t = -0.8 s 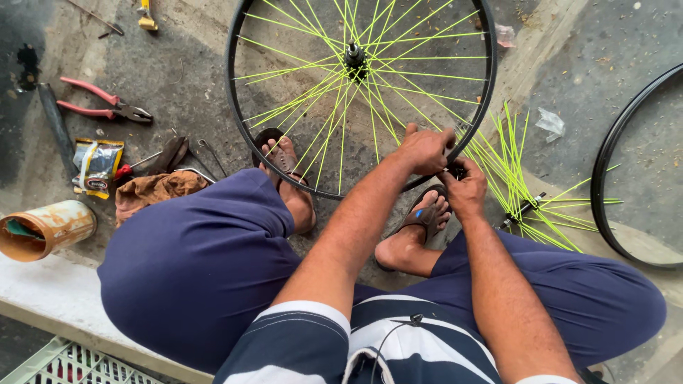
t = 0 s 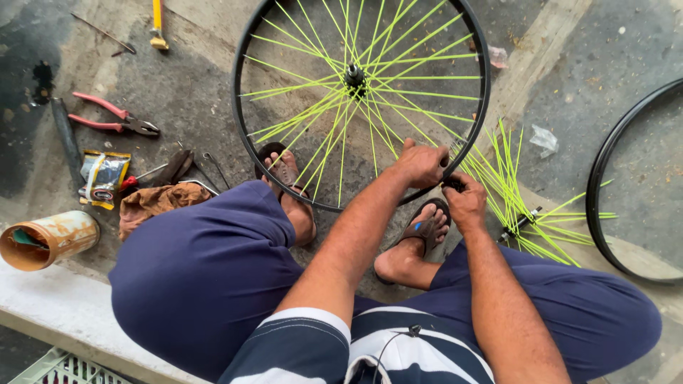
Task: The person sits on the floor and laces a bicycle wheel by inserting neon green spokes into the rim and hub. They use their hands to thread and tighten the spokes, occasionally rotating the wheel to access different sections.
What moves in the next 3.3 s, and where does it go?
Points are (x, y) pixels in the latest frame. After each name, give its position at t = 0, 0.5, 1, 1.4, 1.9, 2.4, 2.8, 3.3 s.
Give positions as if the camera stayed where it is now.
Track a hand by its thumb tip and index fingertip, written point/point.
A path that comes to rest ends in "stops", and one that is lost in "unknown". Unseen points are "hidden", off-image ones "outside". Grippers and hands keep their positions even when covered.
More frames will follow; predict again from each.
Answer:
left hand: (443, 176)/(443, 161) (439, 181)/(443, 165) (440, 174)/(444, 161) (437, 174)/(435, 172) (437, 171)/(436, 172) (437, 170)/(435, 170) (439, 170)/(435, 170) (432, 157)/(429, 144)

